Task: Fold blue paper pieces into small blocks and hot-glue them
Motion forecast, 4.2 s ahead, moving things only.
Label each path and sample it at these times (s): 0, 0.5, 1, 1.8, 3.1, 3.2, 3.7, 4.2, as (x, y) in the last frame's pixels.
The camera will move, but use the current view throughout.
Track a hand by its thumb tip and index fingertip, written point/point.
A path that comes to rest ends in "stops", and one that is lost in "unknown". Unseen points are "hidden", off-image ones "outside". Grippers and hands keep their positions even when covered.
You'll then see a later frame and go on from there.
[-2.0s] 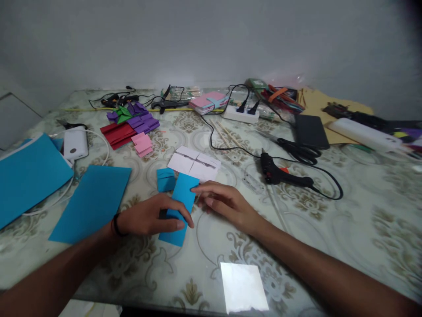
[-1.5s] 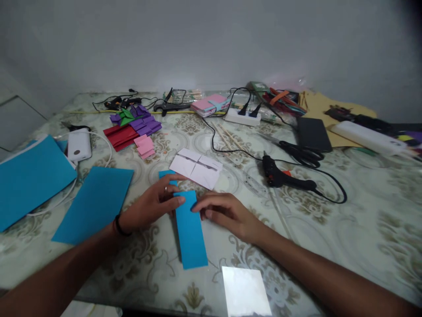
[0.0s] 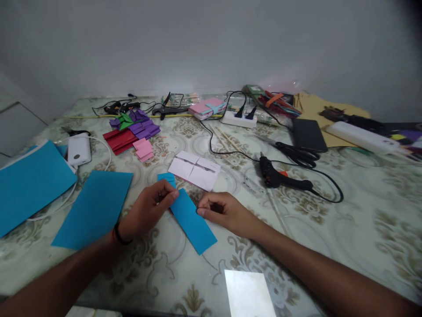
folded blue paper strip: (193, 221) (199, 224) (195, 222) (176, 199) (179, 198) stops
left hand: (178, 191)/(170, 200) (186, 212)/(179, 217) (184, 208)/(170, 214) unknown
right hand: (195, 210)/(201, 215) (193, 214)/(200, 215) (199, 216)/(204, 215) (201, 211)/(207, 210) (192, 229)/(194, 201) (193, 228)/(194, 201) (194, 223)/(194, 200) (194, 224)/(192, 198)

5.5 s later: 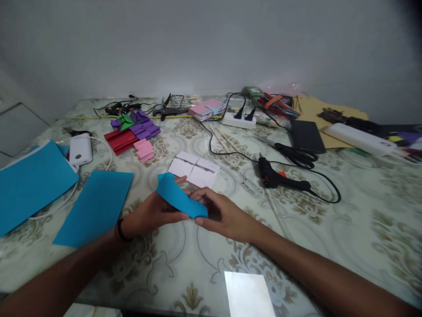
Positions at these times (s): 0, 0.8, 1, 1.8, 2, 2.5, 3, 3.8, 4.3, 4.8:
folded blue paper strip: (181, 198) (177, 200) (179, 199) (186, 215) (186, 216) (189, 220) (188, 213) (193, 216) (190, 209) (194, 219)
left hand: (188, 218)/(188, 179) (180, 197)/(187, 192) (177, 191)/(180, 193) (185, 207)/(187, 199) (183, 211)/(187, 201) (186, 216)/(189, 201) (184, 201)/(181, 210) (185, 203)/(170, 218) (183, 202)/(175, 213) (185, 209)/(175, 218)
right hand: (194, 222)/(192, 200) (196, 214)/(191, 202) (196, 221)/(191, 202) (194, 227)/(182, 217) (194, 227)/(181, 216) (194, 232)/(182, 226) (198, 234)/(192, 231) (194, 214)/(199, 216) (197, 206)/(194, 183) (195, 209)/(202, 214)

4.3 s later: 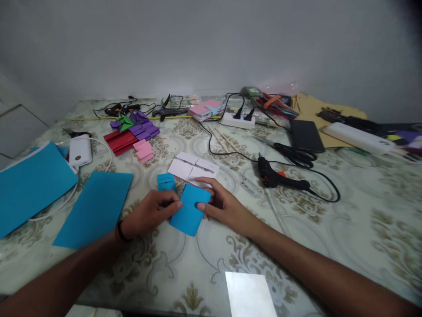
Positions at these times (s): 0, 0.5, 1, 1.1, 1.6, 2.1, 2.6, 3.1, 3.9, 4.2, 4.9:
folded blue paper strip: (190, 210) (194, 219) (194, 223) (194, 223) (194, 221) (194, 221) (195, 222) (194, 224) (194, 219) (194, 216) (192, 213)
left hand: (183, 202)/(174, 213) (185, 209)/(175, 218) (184, 207)/(184, 201) (184, 207)/(184, 201) (184, 205)/(185, 198) (184, 205)/(186, 197) (182, 203)/(188, 197) (182, 204)/(188, 198) (182, 202)/(188, 195) (184, 208)/(188, 190) (183, 205)/(187, 188)
right hand: (196, 206)/(193, 183) (195, 209)/(201, 214) (195, 211)/(203, 216) (195, 210)/(202, 215) (194, 209)/(202, 215) (194, 209)/(204, 214) (196, 201)/(207, 215) (200, 197)/(210, 216) (199, 197)/(211, 218) (200, 194)/(209, 214) (198, 198)/(210, 217)

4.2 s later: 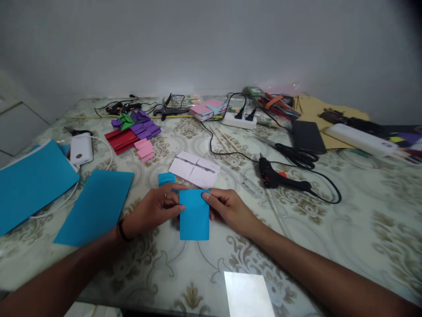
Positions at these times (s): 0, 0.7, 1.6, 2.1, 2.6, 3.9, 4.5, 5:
folded blue paper strip: (194, 215) (193, 213) (192, 208) (190, 206) (191, 203) (190, 196) stops
left hand: (185, 207)/(189, 190) (184, 204)/(188, 188) (183, 201)/(185, 185) (182, 199)/(184, 185) (183, 203)/(184, 181) (185, 203)/(179, 190) (183, 201)/(177, 192) (188, 199)/(180, 192)
right hand: (201, 193)/(210, 214) (199, 197)/(210, 216) (197, 200)/(209, 219) (197, 201)/(209, 220) (197, 198)/(211, 217) (195, 203)/(208, 221) (195, 205)/(207, 223) (208, 219)/(218, 236)

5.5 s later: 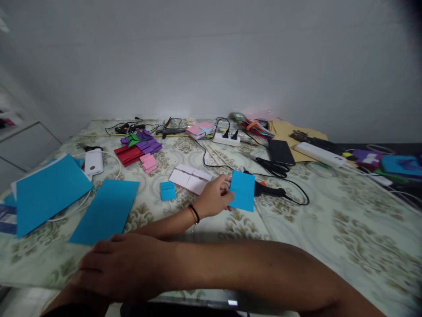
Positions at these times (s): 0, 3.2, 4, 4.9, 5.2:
folded blue paper strip: (242, 191) (195, 206) (193, 201) (198, 211) (197, 214)
left hand: (235, 195)/(233, 186) (190, 209)/(190, 201) (186, 204)/(187, 196) (191, 208)/(185, 212) (190, 206)/(181, 217)

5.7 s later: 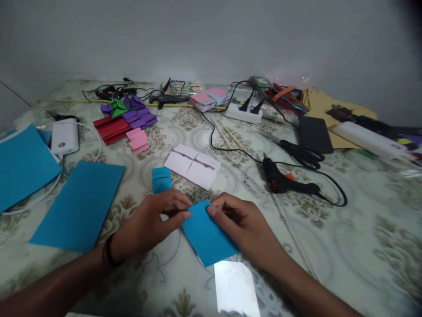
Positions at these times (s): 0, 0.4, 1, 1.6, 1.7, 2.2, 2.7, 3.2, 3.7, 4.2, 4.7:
folded blue paper strip: (208, 232) (204, 235) (191, 220) (190, 235) (190, 236) (186, 221) (185, 228) (181, 220) (181, 218) (184, 225) (188, 230)
left hand: (191, 211)/(192, 206) (194, 217)/(188, 223) (180, 195)/(174, 207) (191, 221)/(192, 228) (192, 221)/(193, 229) (185, 205)/(180, 212) (189, 211)/(188, 218) (183, 202)/(185, 207) (183, 202)/(184, 206) (182, 208)/(184, 210) (181, 213)/(183, 215)
right hand: (204, 207)/(210, 220) (200, 211)/(203, 217) (208, 208)/(214, 213) (204, 224)/(201, 225) (206, 226)/(203, 228) (217, 205)/(220, 208) (202, 211)/(202, 216) (187, 202)/(187, 203) (192, 204)/(191, 208) (197, 214)/(195, 215) (197, 218)/(196, 219)

